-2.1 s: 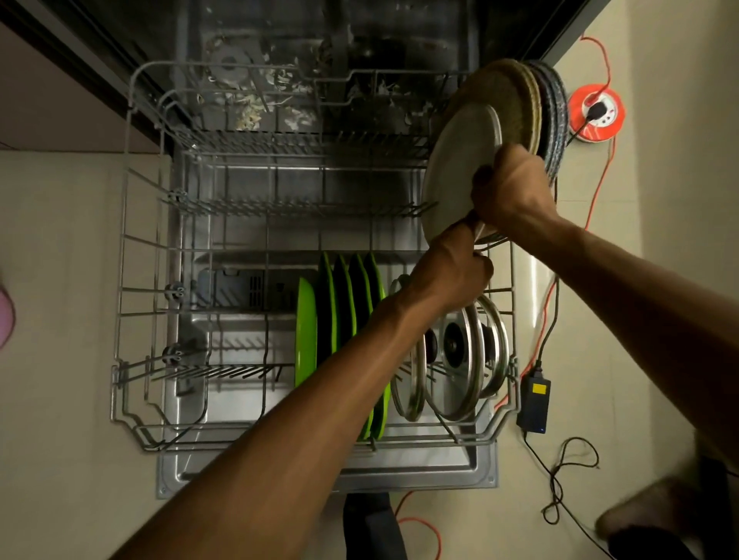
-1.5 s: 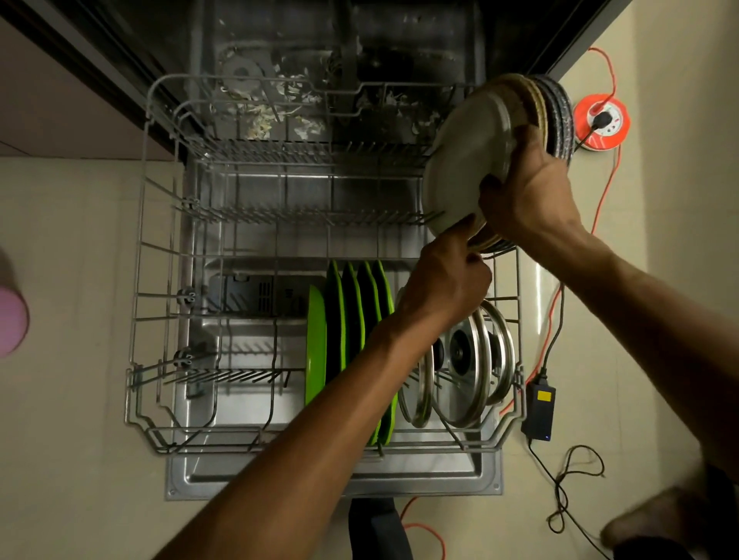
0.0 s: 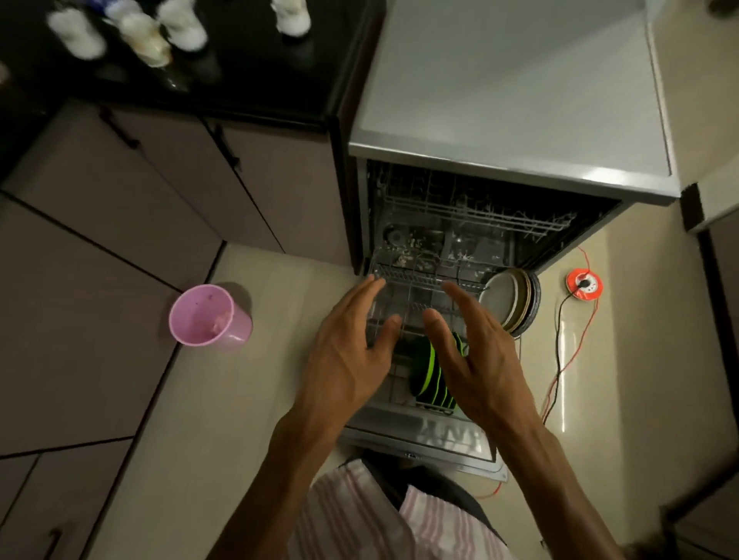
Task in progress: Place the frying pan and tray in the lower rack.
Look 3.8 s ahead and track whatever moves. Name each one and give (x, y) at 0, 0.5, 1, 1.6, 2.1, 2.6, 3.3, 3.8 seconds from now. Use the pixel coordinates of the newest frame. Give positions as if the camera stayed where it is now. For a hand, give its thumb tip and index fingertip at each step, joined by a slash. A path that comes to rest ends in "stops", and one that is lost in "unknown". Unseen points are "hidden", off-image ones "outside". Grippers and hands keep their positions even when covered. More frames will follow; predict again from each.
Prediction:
left hand: (396, 313)/(378, 269) (255, 302)/(226, 261) (1, 222)/outside outside (53, 13)/outside outside outside outside
right hand: (427, 319)/(440, 279) (269, 321)/(297, 257) outside/(79, 177) outside/(50, 75) outside outside outside outside

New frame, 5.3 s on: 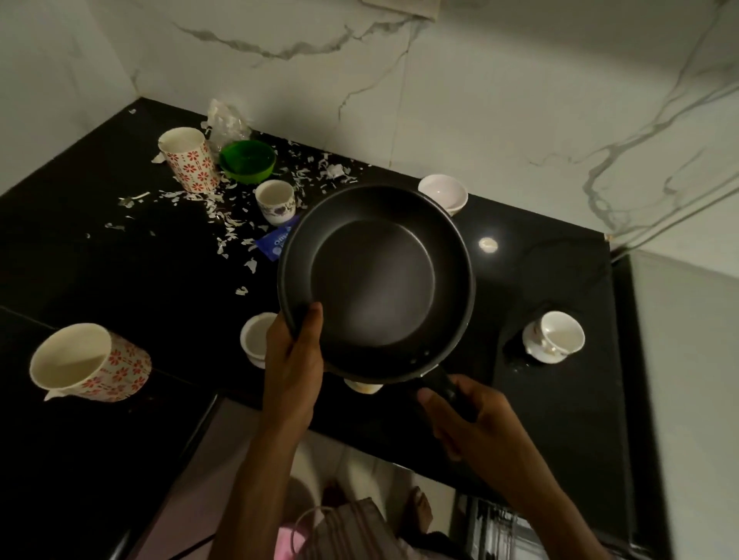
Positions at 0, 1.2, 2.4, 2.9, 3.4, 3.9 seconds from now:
black frying pan: (376, 283) (544, 543) outside outside outside outside
left hand: (317, 301)/(317, 288) outside outside outside outside outside
right hand: (425, 400)/(425, 405) outside outside unknown

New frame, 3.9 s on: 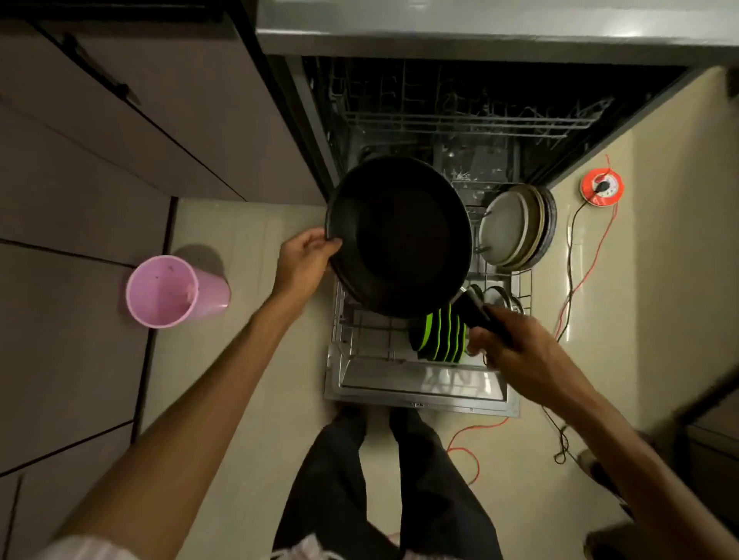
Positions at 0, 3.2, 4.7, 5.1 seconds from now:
black frying pan: (400, 237) (404, 195) (391, 194) (391, 194)
left hand: (340, 238)/(345, 231) (371, 186)/(368, 197) (408, 282)/(401, 265) (422, 341)/(417, 327)
right hand: (477, 323)/(472, 324) (428, 202)/(419, 208) (417, 274)/(434, 253) (423, 332)/(433, 312)

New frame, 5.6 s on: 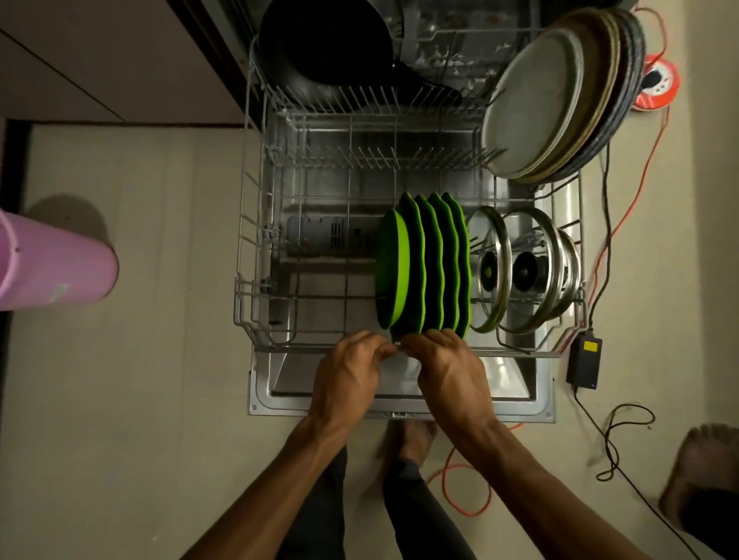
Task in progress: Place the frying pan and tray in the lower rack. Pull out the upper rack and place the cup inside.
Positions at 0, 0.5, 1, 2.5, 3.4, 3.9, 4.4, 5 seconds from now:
lower dishwasher rack: (410, 191) (413, 107) (415, 44) outside outside stops
upper dishwasher rack: hidden hidden hidden outside outside outside outside (434, 69)
left hand: (387, 349)/(391, 344) (379, 246)/(391, 245) (390, 201)/(394, 139) (412, 63)/outside outside outside (369, 182)/(363, 237) (355, 383)/(344, 477)
right hand: (428, 364)/(405, 344) (422, 250)/(415, 245) (428, 193)/(434, 135) (411, 70)/outside outside outside (437, 206)/(431, 221) (430, 447)/(444, 378)

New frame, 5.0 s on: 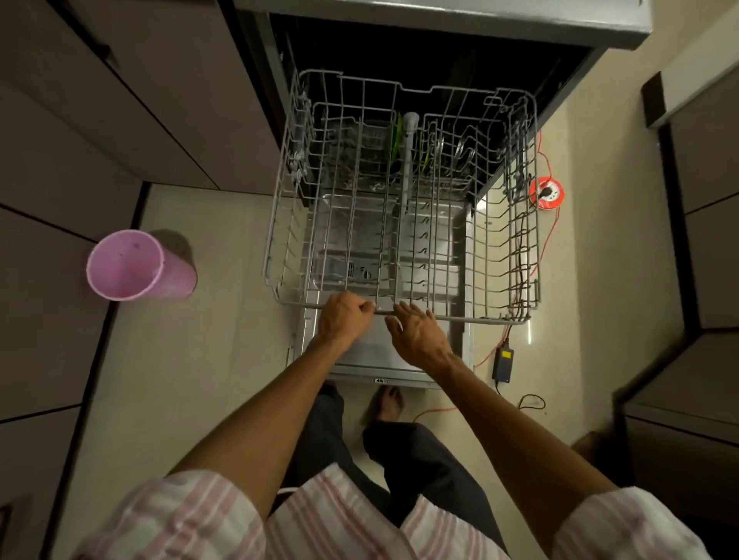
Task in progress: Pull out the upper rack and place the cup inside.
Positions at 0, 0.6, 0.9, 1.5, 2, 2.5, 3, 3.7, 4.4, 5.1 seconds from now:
left hand: (370, 301)/(367, 323) (371, 317)/(320, 260) (319, 299)/(240, 228) outside outside outside outside outside outside outside
right hand: (387, 316)/(394, 311) (404, 316)/(418, 267) (359, 304)/(377, 220) outside outside outside outside outside outside outside

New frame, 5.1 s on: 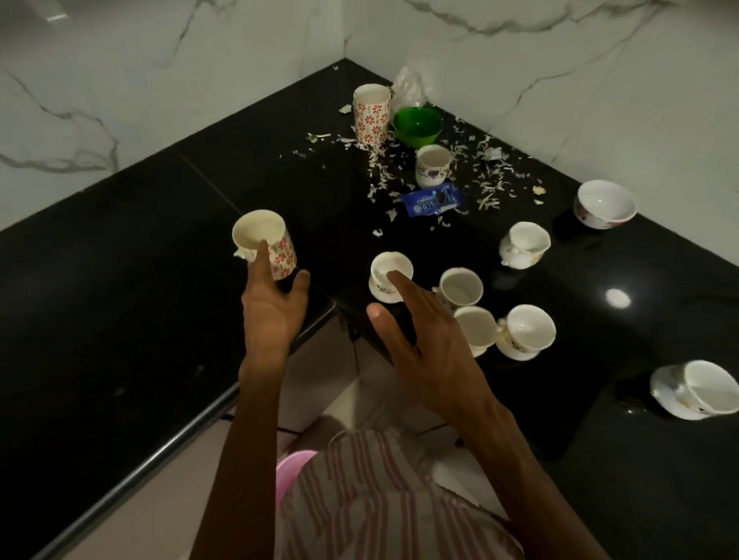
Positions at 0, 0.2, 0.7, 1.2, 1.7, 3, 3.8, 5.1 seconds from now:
cream mug with red flowers: (264, 242) (265, 242) (285, 232) (497, 300) (566, 353) outside outside outside
left hand: (304, 270)/(267, 239) (296, 258)/(270, 241) (310, 230)/(287, 236) (516, 313)/(497, 300) (566, 332)/(553, 337) outside outside outside
right hand: (376, 307)/(390, 271) (381, 285)/(394, 258) (415, 274)/(424, 250) (540, 298)/(521, 285) (606, 375)/(582, 349) outside outside outside

